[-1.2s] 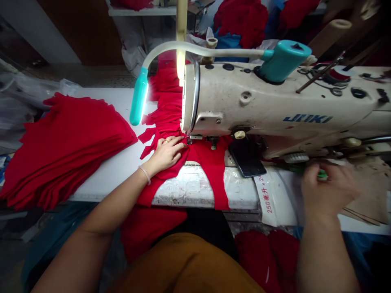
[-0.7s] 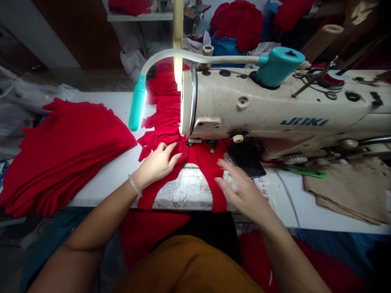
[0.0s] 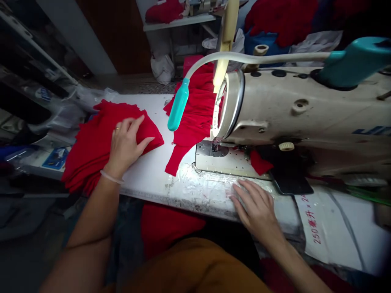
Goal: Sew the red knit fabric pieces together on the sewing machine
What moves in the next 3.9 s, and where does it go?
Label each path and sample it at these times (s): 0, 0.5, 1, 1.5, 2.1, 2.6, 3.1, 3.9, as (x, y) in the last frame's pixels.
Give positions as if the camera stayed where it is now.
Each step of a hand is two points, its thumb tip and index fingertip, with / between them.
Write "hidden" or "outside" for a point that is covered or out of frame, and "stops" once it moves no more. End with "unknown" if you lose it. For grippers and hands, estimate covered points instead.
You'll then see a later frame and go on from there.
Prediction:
red knit fabric panel: (116, 130) (152, 171) (192, 193) (189, 197) (207, 211) (226, 191) (224, 192) (207, 185)
left hand: (154, 137)/(150, 129) (203, 191)/(204, 193) (202, 145)/(199, 141) (196, 146)/(195, 140) (192, 194)/(191, 165) (201, 180)/(198, 156) (198, 184)/(198, 156) (165, 178)/(189, 157)
right hand: (235, 197)/(232, 186) (218, 214)/(211, 201) (201, 201)/(200, 199) (200, 200)/(200, 200) (258, 275)/(243, 262) (291, 221)/(283, 219) (280, 162)/(270, 146) (234, 192)/(234, 186)

